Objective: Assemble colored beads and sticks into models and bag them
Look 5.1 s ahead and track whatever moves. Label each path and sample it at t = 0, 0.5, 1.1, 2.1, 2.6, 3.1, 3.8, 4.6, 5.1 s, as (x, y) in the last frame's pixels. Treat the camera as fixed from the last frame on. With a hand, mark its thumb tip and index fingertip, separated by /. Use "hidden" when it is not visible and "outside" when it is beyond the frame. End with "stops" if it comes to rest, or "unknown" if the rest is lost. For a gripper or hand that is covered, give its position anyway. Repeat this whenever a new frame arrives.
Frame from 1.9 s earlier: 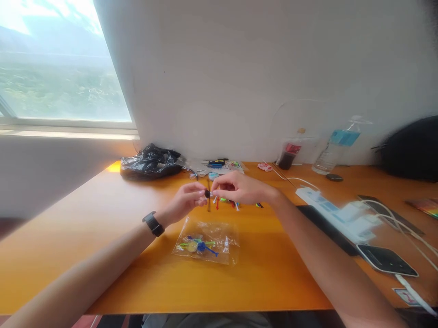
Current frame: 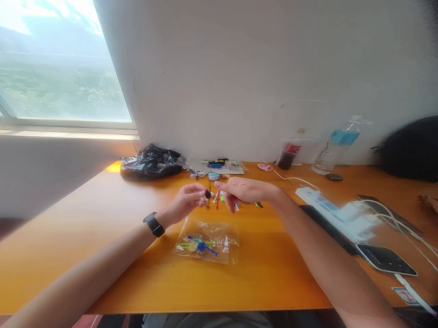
clear plastic bag of models: (207, 243) (207, 243) (207, 243) (207, 243) (210, 233) (206, 221) (205, 220) (219, 210) (215, 227)
black bead: (207, 194) (208, 195) (209, 198) (227, 209) (236, 214) hidden hidden (214, 209) (208, 227)
black stick: (209, 193) (210, 197) (211, 200) (225, 210) (232, 216) hidden hidden hidden hidden
left hand: (206, 193)/(206, 193) (207, 195)/(207, 195) (208, 197)/(208, 196) (217, 248)/(228, 215) (215, 250)/(231, 219) (215, 231)/(226, 199) (210, 228)/(223, 198) (219, 218)/(224, 210) (222, 218)/(221, 211)
right hand: (214, 186)/(223, 208) (215, 195)/(218, 202) (216, 196)/(217, 203) (226, 199)/(226, 199) (238, 213)/(234, 220) (231, 208)/(223, 218) (221, 213)/(220, 223) (221, 190)/(219, 194) (222, 197)/(220, 198)

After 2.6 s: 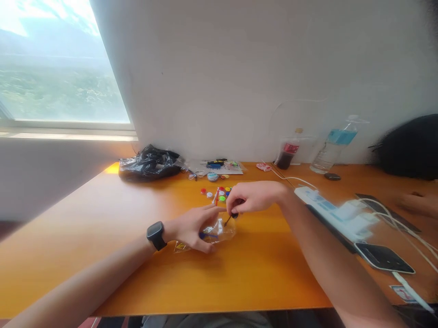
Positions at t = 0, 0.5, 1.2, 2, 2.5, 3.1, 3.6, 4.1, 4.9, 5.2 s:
clear plastic bag of models: (209, 233) (204, 222) (203, 221) (218, 210) (213, 228) (208, 247) (206, 256) stops
black bead: (234, 214) hidden hidden (212, 209) (206, 228) (197, 243) (190, 246) hidden hidden hidden
red stick: (217, 199) (217, 199) (217, 199) (217, 199) (217, 199) (217, 199) (216, 202) (213, 202) (208, 189) (210, 190)
left hand: (214, 250)/(229, 219) (214, 231)/(225, 199) (208, 228)/(222, 199) (217, 218)/(223, 210) (220, 218)/(220, 211) (218, 241)/(227, 217) (207, 245)/(229, 212) (206, 198)/(208, 198) (203, 200)/(205, 198) (212, 205)/(210, 200)
right hand: (237, 213)/(232, 220) (229, 208)/(222, 218) (220, 213)/(219, 224) (219, 190)/(217, 195) (220, 197)/(218, 199) (222, 194)/(219, 197) (218, 199)/(217, 201) (215, 198)/(216, 201) (209, 188)/(211, 189) (211, 188)/(214, 188)

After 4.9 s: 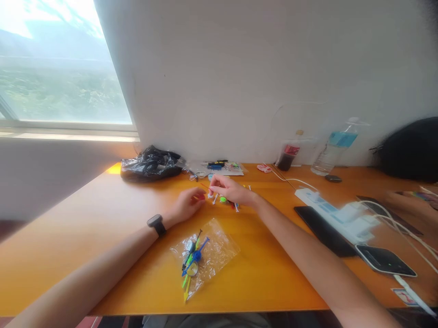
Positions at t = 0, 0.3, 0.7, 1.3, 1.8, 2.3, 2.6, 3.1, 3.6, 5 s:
red bead: (203, 196) (209, 199) (209, 198) (210, 195) (208, 197) (209, 197) (210, 195) (204, 188) (202, 186) (193, 183)
red stick: (210, 190) (211, 191) (209, 195) hidden hidden (205, 204) (209, 201) (205, 190) (201, 186) (194, 184)
white stick: (215, 199) (215, 199) (215, 199) (215, 199) (215, 199) (215, 199) (215, 199) (215, 199) (215, 199) (208, 188)
left hand: (204, 201)/(206, 199) (213, 206)/(211, 201) (214, 202)/(214, 198) (214, 202)/(214, 195) (214, 202)/(211, 199) (210, 195)/(211, 193) (210, 196)/(210, 190) (203, 189)/(203, 186) (201, 187)/(201, 185) (192, 184)/(192, 182)
right hand: (210, 189)/(212, 190) (212, 189)/(215, 189) (214, 198)/(210, 200) (217, 195)/(217, 195) (216, 200)/(217, 201) (216, 196)/(218, 198) (215, 185)/(211, 184) (215, 186)/(222, 195) (217, 195)/(217, 198) (214, 192)/(213, 193)

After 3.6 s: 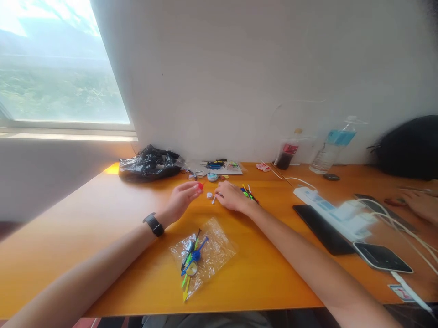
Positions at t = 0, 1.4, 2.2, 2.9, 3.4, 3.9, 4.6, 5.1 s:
red bead: (201, 186) (192, 182) (193, 184) (193, 184) (194, 184) (194, 183) (199, 185) (194, 181)
white stick: (214, 199) (207, 187) (205, 192) (204, 193) (205, 193) (210, 196) (210, 196) (204, 198)
left hand: (200, 186)/(200, 185) (191, 184)/(191, 182) (193, 185)/(192, 183) (194, 186)/(193, 184) (194, 186)/(193, 185) (196, 185)/(195, 183) (201, 186)/(200, 184) (193, 182)/(194, 181)
right hand: (217, 194)/(217, 198) (213, 191)/(212, 192) (210, 195)/(208, 197) (211, 195)/(210, 198) (212, 196)/(210, 198) (211, 175)/(210, 176) (220, 165)/(218, 172) (209, 198)/(210, 196)

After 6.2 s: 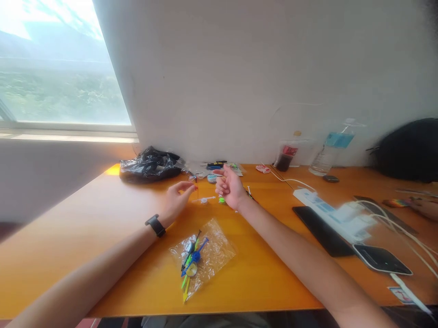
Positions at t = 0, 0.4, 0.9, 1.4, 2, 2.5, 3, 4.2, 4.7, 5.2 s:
red bead: (196, 186) (193, 183) (197, 189) (201, 193) (188, 189) hidden hidden (215, 197) (216, 202) (217, 202)
red stick: (197, 190) (195, 182) (200, 188) (203, 190) (189, 191) hidden hidden (215, 205) (215, 206) (217, 202)
white bead: (204, 200) (204, 200) (204, 200) (204, 200) (204, 203) (207, 190) (211, 196) (224, 201) (232, 197) (224, 198)
white stick: (205, 200) (205, 200) (205, 200) (204, 200) (201, 204) (202, 187) (209, 193) (225, 206) (230, 192) (224, 194)
left hand: (196, 186)/(196, 187) (193, 182)/(194, 182) (197, 187)/(197, 187) (202, 192)/(202, 193) (188, 181)/(192, 186) (191, 181)/(191, 193) (205, 189)/(203, 207) (217, 201)/(220, 205) stops
right hand: (223, 163)/(216, 172) (217, 168)/(214, 175) (207, 180)/(206, 183) (211, 187)/(208, 189) (205, 203)/(205, 203) (207, 189)/(209, 191) (210, 197)/(208, 207) (224, 199)/(217, 202) (231, 195)/(224, 201) (227, 196)/(223, 206)

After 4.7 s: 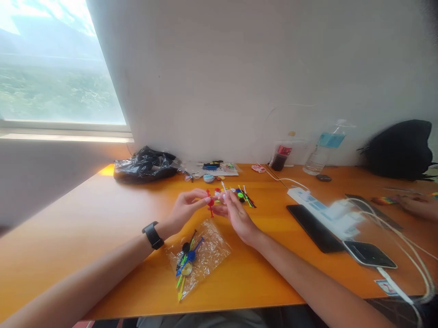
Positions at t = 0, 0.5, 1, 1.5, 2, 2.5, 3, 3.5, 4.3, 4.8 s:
clear plastic bag of models: (198, 257) (198, 257) (198, 257) (197, 260) (199, 257) (201, 255) (203, 254) (204, 254) (208, 236) (209, 215)
red bead: (211, 201) (212, 201) (213, 201) (220, 197) (226, 216) (227, 221) (224, 221) hidden hidden (206, 205)
red stick: (210, 205) (212, 201) (213, 201) (217, 195) (220, 218) (222, 223) hidden hidden hidden hidden
white bead: (227, 196) (219, 197) (220, 204) (228, 198) (235, 210) (236, 218) hidden hidden hidden (212, 212)
white stick: (225, 191) (219, 194) (220, 204) (226, 196) (235, 210) (233, 212) hidden hidden hidden hidden
left hand: (211, 199)/(210, 201) (213, 201)/(213, 201) (210, 196)/(208, 204) (218, 244)/(223, 234) unknown
right hand: (226, 194)/(219, 200) (222, 196)/(218, 205) (220, 199)/(218, 211) (228, 191)/(224, 204) (231, 204)/(240, 216) (232, 215)/(239, 225) (224, 221)/(225, 224) (220, 221)/(218, 227) (223, 208)/(218, 205) (219, 204)/(218, 207)

